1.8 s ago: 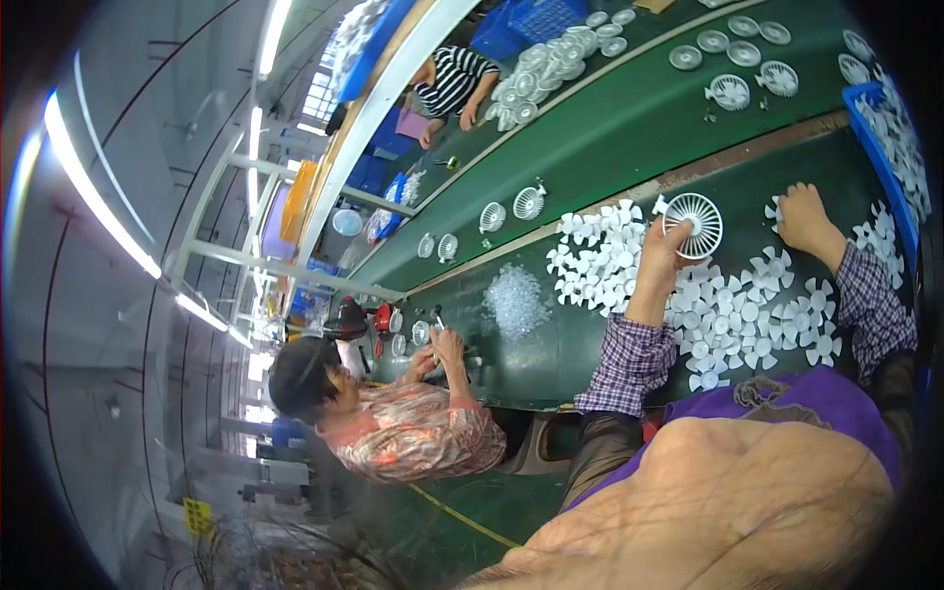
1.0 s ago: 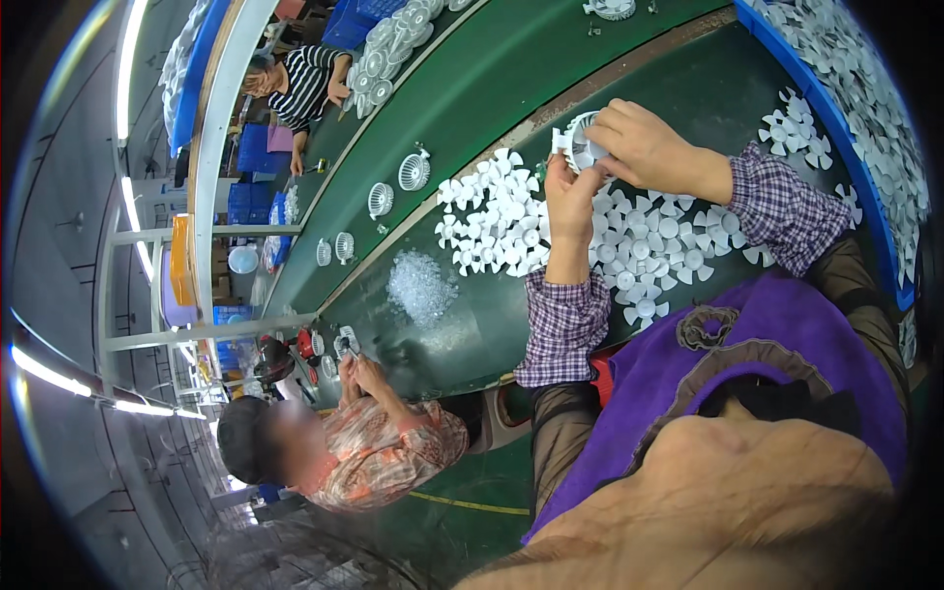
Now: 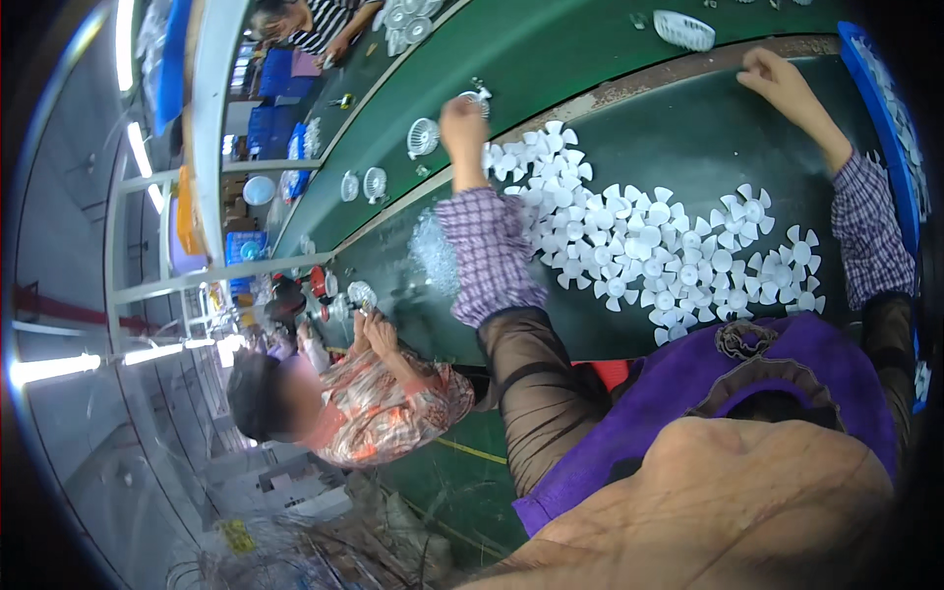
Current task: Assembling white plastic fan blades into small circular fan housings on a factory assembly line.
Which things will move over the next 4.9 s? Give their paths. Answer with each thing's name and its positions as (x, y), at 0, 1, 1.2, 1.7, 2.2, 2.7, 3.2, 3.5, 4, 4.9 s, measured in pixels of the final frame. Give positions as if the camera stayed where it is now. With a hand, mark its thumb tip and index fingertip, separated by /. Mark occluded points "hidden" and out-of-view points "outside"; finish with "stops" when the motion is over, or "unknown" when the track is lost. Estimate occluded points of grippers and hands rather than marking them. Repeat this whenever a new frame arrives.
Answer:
white round fan housing: (470, 106) (509, 111) (580, 137) (661, 135) (708, 150) (722, 205) (692, 62) hidden hidden hidden
white round fan housing: (422, 137) (422, 137) (422, 137) (422, 137) (422, 137) (422, 137) (422, 137) (422, 137) (507, 69) (653, 163)
white plastic fan blade: hidden (730, 205) (742, 161) (743, 152) (690, 142) (691, 171) (687, 57) hidden hidden hidden
white plastic fan blade: hidden hidden hidden hidden hidden hidden (718, 212) (718, 212) (717, 201) (728, 180)
left hand: (475, 103)/(465, 98) (499, 133)/(505, 112) (550, 132)/(565, 123) (625, 152)/(626, 128) (684, 167)/(678, 138) (690, 175)/(684, 149) (607, 116)/(608, 116) (473, 100)/(486, 114) (489, 85)/(495, 87) (633, 178)/(634, 147)
right hand: (744, 68)/(750, 59) (750, 235)/(735, 202) (753, 175)/(755, 168) (750, 171)/(749, 145) (699, 168)/(690, 137) (710, 184)/(699, 148) (704, 66)/(702, 55) (735, 124)/(741, 121) (735, 216)/(718, 194) (738, 183)/(727, 169)

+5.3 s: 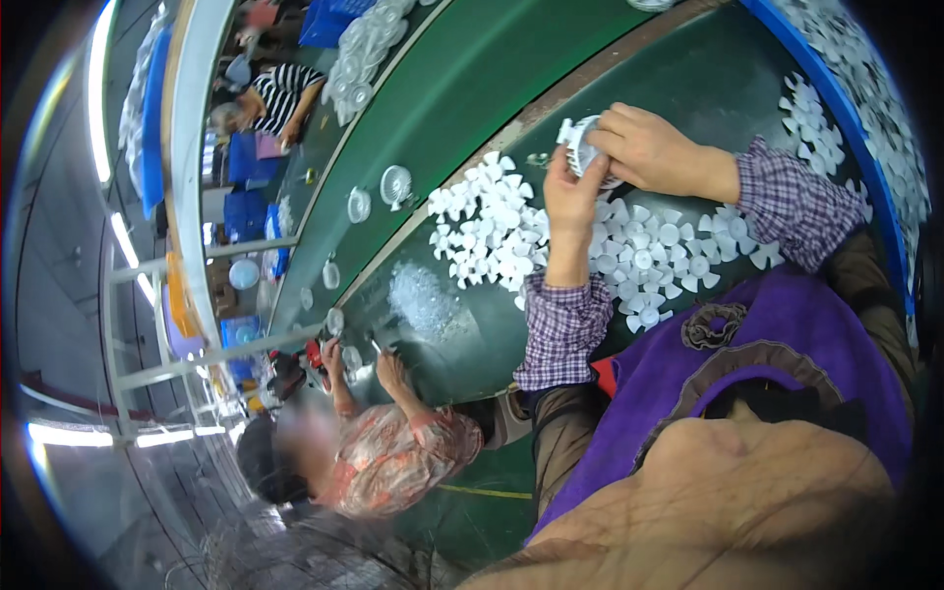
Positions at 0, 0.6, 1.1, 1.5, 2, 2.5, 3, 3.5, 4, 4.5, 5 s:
white round fan housing: (593, 150) (611, 141) outside stops
white round fan housing: (395, 184) (395, 184) (402, 178) (421, 220) (455, 294) (518, 296) (548, 279) (527, 284) (534, 266) (610, 93) (702, 29)
white plastic fan blade: (593, 150) (609, 139) outside stops
cluster of white fan blades: hidden hidden (651, 257) (651, 257) (651, 257) (625, 240) (653, 154) (695, 188) stops
cluster of white fan blades: (811, 122) (811, 122) (811, 122) (811, 122) (811, 122) (811, 122) (811, 122) (811, 122) (811, 122) (818, 140) (775, 120)
left hand: (603, 161)/(590, 138) (596, 149)/(584, 133) (436, 158)/(429, 169) (428, 190)/(413, 179) (466, 300)/(471, 285) (523, 292)/(526, 278) (542, 267)/(546, 252) (532, 293)/(532, 278) (539, 277)/(539, 263) (605, 102)/(605, 90) (691, 33)/(683, 39)
right hand: (613, 164)/(596, 142) (609, 138)/(601, 119) (660, 99)/(674, 94) (662, 111)/(667, 102) (670, 128)/(631, 104) (641, 274)/(609, 264) (683, 157)/(650, 136) (803, 251)/(825, 193) (806, 197)/(823, 160) (808, 196)/(830, 168) (781, 194)/(799, 143)

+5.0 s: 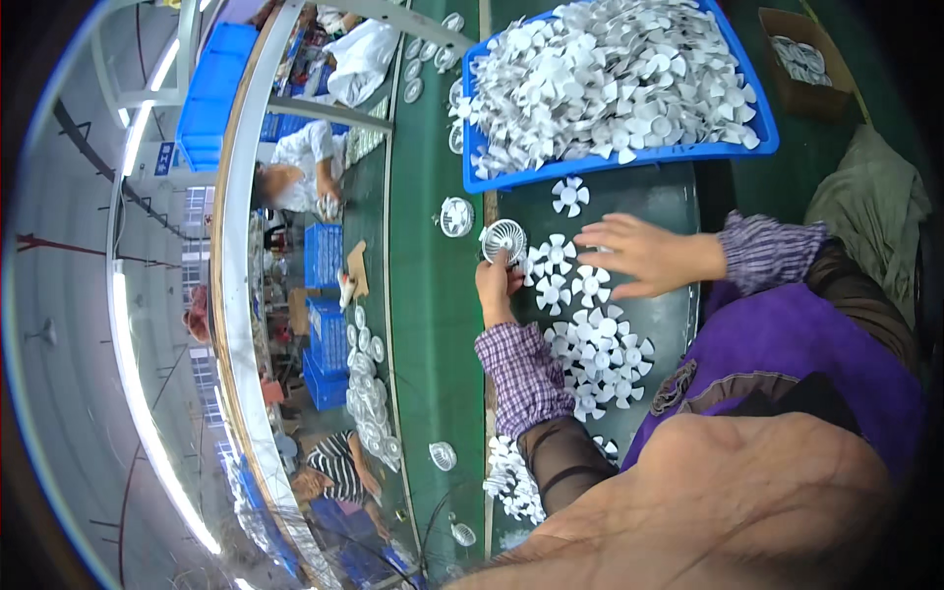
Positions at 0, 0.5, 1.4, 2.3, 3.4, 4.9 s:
bunch of white fan blades: (553, 88) (556, 76) (539, 71) (500, 171) (551, 420) hidden
left hand: (504, 251)/(508, 256) (569, 148)/(501, 110) (561, 106)/(508, 71) (497, 166)/(440, 139) (580, 460)/(541, 457) (582, 118)/(510, 96)
right hand: (619, 293)/(586, 260) (629, 90)/(556, 32) (585, 81)/(530, 45) (516, 145)/(454, 116) (541, 372)/(529, 370) (506, 75)/(500, 52)

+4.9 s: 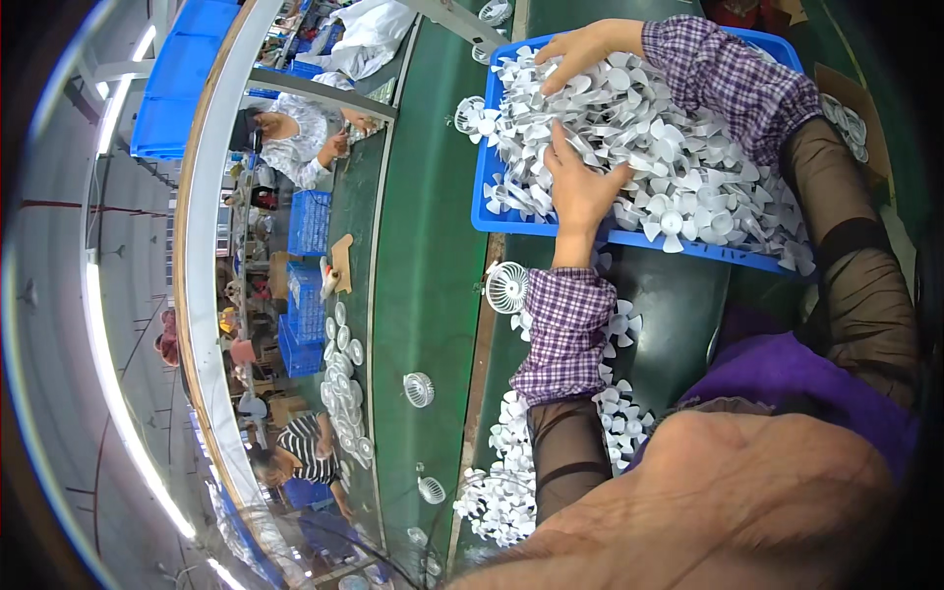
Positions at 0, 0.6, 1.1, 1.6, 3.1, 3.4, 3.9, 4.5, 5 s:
bunch of white fan blades: (575, 106) (577, 91) (528, 108) (487, 421) (535, 450) hidden hidden hidden hidden
bunch of white fan blades: hidden hidden hidden hidden hidden (689, 197) (655, 179) (554, 246) (529, 396)
left hand: (629, 171)/(549, 124) (619, 117)/(528, 89) (587, 123)/(477, 60) (525, 430)/(437, 425) (504, 483)/(480, 472) (565, 364)/(501, 303) (667, 210)/(612, 135) (543, 248)/(476, 187) (526, 436)/(493, 404)
right hand: (549, 97)/(543, 61) (544, 96)/(529, 65) (483, 91)/(468, 43) (466, 444)/(434, 412) (659, 352)/(636, 320) (785, 224)/(768, 155) (694, 200)/(653, 157) (561, 261)/(503, 226) (556, 399)/(515, 384)

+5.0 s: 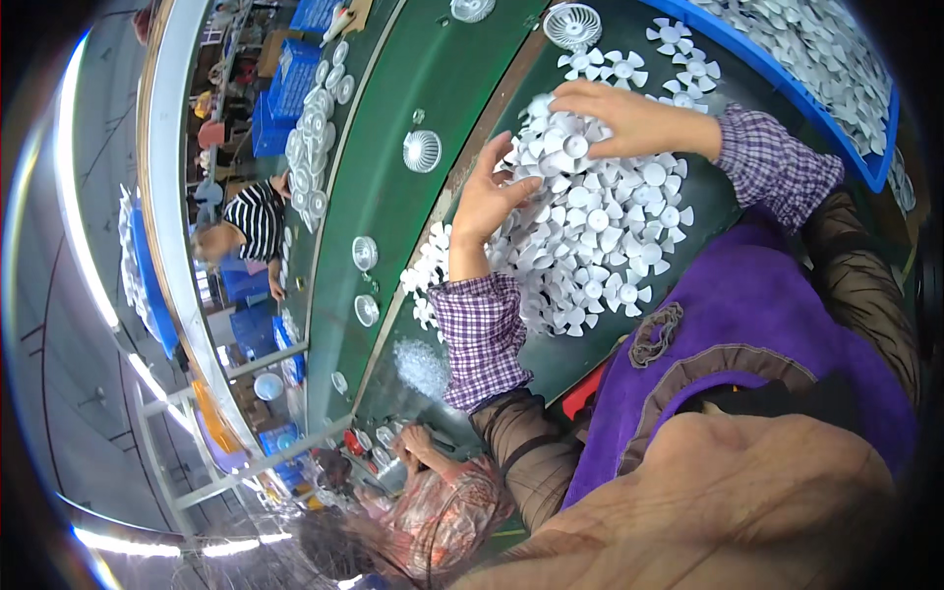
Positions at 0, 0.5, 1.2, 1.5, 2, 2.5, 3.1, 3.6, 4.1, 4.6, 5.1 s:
white round fan housing: (572, 25) (574, 26) (588, 12) stops
white round fan housing: (472, 6) (472, 6) (382, 66) (360, 209) (451, 326) (460, 269) (463, 271) (446, 276) (431, 262) (450, 253) (472, 235)
white round fan housing: (422, 150) (422, 150) (422, 150) (422, 150) (439, 118) (578, 78) (592, 63) stops
white plastic fan blade: hidden hidden hidden hidden hidden hidden (523, 114) (494, 125) (443, 198) (439, 258) (469, 235)
bunch of white fan blades: (555, 142) (578, 148) hidden hidden hidden hidden hidden hidden hidden hidden hidden
left hand: (539, 182)/(508, 138) (464, 42)/(465, 54) (384, 94)/(389, 86) (383, 228)/(374, 209) (469, 330)/(469, 316) (480, 262)/(478, 246) (487, 259)/(483, 243) (477, 263)/(472, 249) (487, 250)/(464, 228) (497, 222)/(480, 214) (510, 231)/(501, 219)
right hand: (593, 148)/(555, 107) (602, 40)/(594, 32) (607, 50)/(599, 42) (529, 97)/(522, 89) (456, 110)/(441, 85) (608, 76)/(580, 51) (552, 114)/(530, 115) (517, 109)/(497, 113) (496, 175)/(472, 161) (512, 216)/(478, 202) (515, 201)/(504, 185)

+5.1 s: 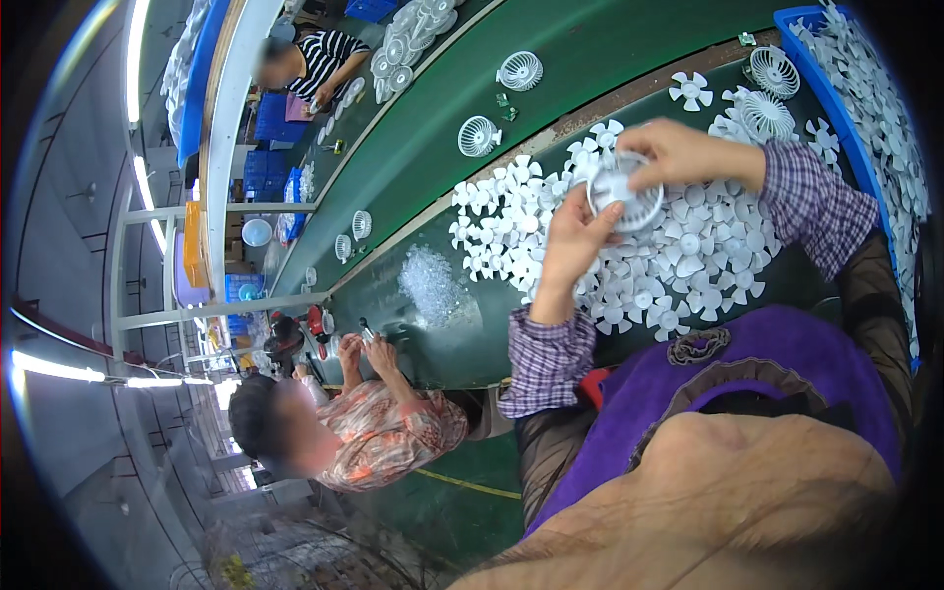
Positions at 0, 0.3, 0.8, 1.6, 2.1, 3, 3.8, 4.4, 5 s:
white round fan housing: (625, 192) (666, 13) (666, 13) (666, 13) (666, 13) hidden hidden hidden hidden
white round fan housing: (519, 71) (519, 71) (552, 61) (555, 157) (609, 145) (665, 18) (689, 13) (689, 13) hidden
white round fan housing: (478, 136) (478, 136) (478, 136) (478, 136) (478, 136) (478, 136) (499, 161) (576, 165) (603, 152)
white plastic fan blade: (624, 190) (666, 13) (666, 13) (666, 13) (666, 13) hidden hidden hidden hidden
white plastic fan blade: (690, 90) (690, 90) (683, 92) (653, 87) (606, 140) hidden hidden hidden hidden
white plastic fan blade: hidden hidden hidden hidden hidden hidden (636, 85) (672, 97) (606, 150)
left hand: (616, 203)/(608, 186) (536, 110)/(540, 122) (545, 74)/(545, 78) (550, 173)/(547, 149) (613, 146)/(603, 127) (534, 86)/(520, 85) (500, 162)/(510, 156) (581, 175)/(574, 153) (605, 155)/(593, 136)
right hand: (636, 180)/(630, 159) (678, 55)/(675, 47) (689, 103)/(686, 90) (662, 101)/(654, 82) (628, 158)/(613, 129) (673, 58)/(671, 45) (653, 92)/(645, 84) (687, 104)/(673, 87) (628, 157)/(613, 126)

